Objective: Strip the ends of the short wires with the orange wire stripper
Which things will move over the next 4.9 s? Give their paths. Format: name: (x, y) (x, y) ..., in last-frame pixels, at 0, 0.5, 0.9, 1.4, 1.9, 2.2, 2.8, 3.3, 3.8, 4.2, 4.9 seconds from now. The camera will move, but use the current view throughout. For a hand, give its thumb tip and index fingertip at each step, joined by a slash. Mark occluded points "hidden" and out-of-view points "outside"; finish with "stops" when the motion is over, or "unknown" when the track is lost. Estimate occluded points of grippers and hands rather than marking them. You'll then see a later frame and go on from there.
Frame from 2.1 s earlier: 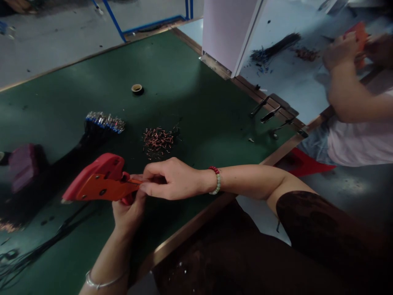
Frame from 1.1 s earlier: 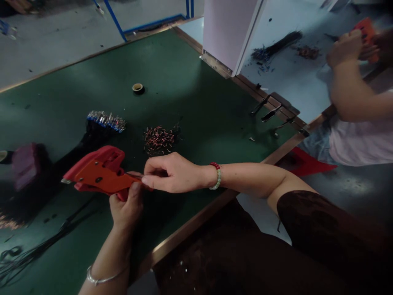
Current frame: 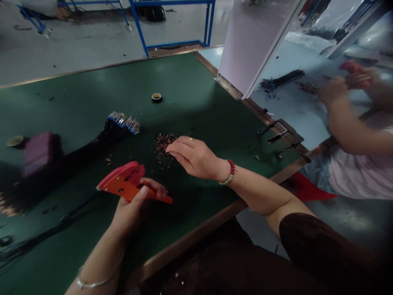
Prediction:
orange wire stripper: (125, 184) (128, 184) (131, 184) (131, 188) (131, 189) (129, 189) (130, 190) (129, 190) (128, 188) (133, 187) (108, 182)
left hand: (148, 185)/(156, 190) (141, 185)/(157, 194) (144, 189)/(159, 193) (145, 192)/(158, 194) (148, 194)/(160, 197) (150, 192)/(158, 199) (158, 193)/(156, 204) (160, 192)/(154, 206) (159, 188)/(151, 205) (161, 195)/(162, 199) (148, 181)/(146, 181)
right hand: (172, 154)/(164, 155) (170, 161)/(162, 161) (167, 161)/(160, 160) (166, 165)/(159, 163) (165, 165)/(159, 165) (164, 166)/(159, 165) (164, 166)/(159, 166) (163, 168)/(160, 168) (163, 168)/(159, 167) (166, 162)/(161, 162) (163, 171)/(160, 170)

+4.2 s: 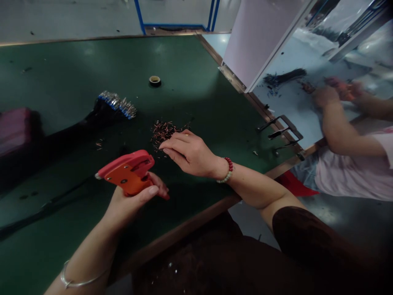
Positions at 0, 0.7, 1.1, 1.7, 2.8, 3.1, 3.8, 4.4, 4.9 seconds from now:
orange wire stripper: (127, 175) (98, 167) (100, 170) (109, 173) (123, 180) (124, 180) (122, 179) (126, 181) (126, 183)
left hand: (158, 184)/(159, 188) (143, 168)/(141, 169) (129, 171)/(124, 167) (140, 181)/(150, 176) (156, 187)/(158, 180) (157, 188)/(158, 181) (156, 187)/(158, 181) (159, 189)/(160, 182) (158, 190)/(160, 183)
right hand: (164, 149)/(159, 150) (161, 160)/(157, 159) (170, 140)/(166, 141) (170, 144)/(164, 142) (170, 154)/(163, 152) (168, 159)/(160, 155) (169, 164)/(160, 162) (168, 161)/(165, 159) (174, 140)/(170, 143)

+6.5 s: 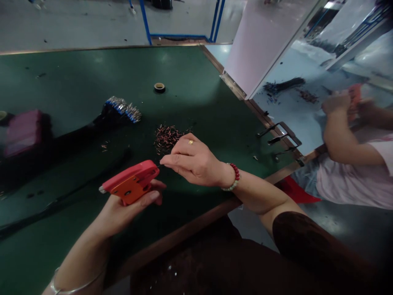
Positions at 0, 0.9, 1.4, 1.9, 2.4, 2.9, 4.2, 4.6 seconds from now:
orange wire stripper: (131, 184) (131, 184) (132, 182) (132, 181) (134, 181) (140, 179) (156, 175) (150, 164)
short black wire: (159, 165) (160, 165) (160, 166) (161, 164) (162, 162) (163, 158) (159, 158) (166, 138)
left hand: (156, 193)/(158, 184) (162, 192)/(161, 193) (159, 199)/(162, 185) (157, 198)/(157, 186) (162, 200)/(159, 187) (168, 189)/(160, 194) (167, 191)/(174, 184) (159, 185)/(168, 185)
right hand: (167, 164)/(162, 163) (167, 163)/(160, 162) (168, 164)/(162, 163) (169, 162)/(162, 160) (169, 161)/(163, 160) (168, 158)/(164, 157) (164, 162)/(161, 165) (175, 139)/(170, 142)

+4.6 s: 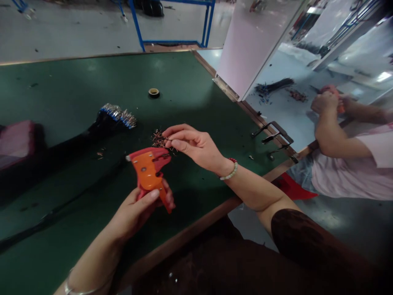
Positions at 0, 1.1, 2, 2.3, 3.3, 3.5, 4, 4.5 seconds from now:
orange wire stripper: (147, 169) (128, 173) (130, 174) (132, 175) (132, 171) stops
short black wire: (161, 143) (163, 154) (163, 155) (165, 155) (165, 153) (166, 153) hidden hidden
left hand: (157, 189)/(166, 189) (139, 193)/(156, 190) (142, 193)/(154, 193) (143, 193)/(154, 193) (147, 187)/(146, 198) (148, 185)/(152, 191) (147, 189)/(159, 185) (148, 191)/(159, 182)
right hand: (170, 143)/(166, 147) (171, 152)/(167, 154) (171, 153)/(167, 154) (173, 153)/(170, 156) (172, 153)/(169, 155) (172, 152)/(170, 155) (174, 149)/(172, 153) (175, 149)/(174, 153)

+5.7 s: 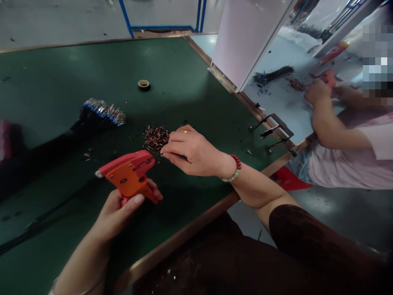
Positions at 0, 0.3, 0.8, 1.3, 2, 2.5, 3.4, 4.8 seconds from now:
orange wire stripper: (127, 175) (127, 175) (127, 175) (126, 175) (124, 173) (127, 171) hidden (113, 168)
left hand: (142, 195)/(154, 185) (143, 194)/(153, 186) (146, 192)/(151, 194) (145, 192)/(148, 195) (145, 189)/(145, 197) (146, 193)/(153, 184) unknown
right hand: (164, 153)/(162, 156) (164, 153)/(162, 156) (164, 153)/(161, 155) (164, 152)/(161, 155) (165, 151)/(161, 154) (166, 144)/(165, 147) (160, 159)/(161, 161) (168, 142)/(168, 146)

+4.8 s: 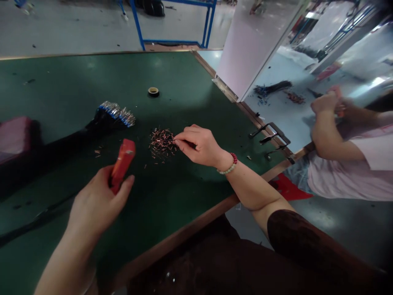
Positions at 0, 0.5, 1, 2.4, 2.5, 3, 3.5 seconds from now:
orange wire stripper: (123, 164) (156, 184) (156, 184) (156, 184) (154, 182) (88, 153) (125, 154)
short black wire: hidden hidden hidden hidden hidden (161, 137) (159, 151)
right hand: (176, 142)/(174, 146) (165, 164)/(162, 165) (166, 158)/(165, 157) (181, 135)/(175, 133) (180, 135)/(174, 134) (171, 144)/(171, 151) (162, 160)/(177, 169)

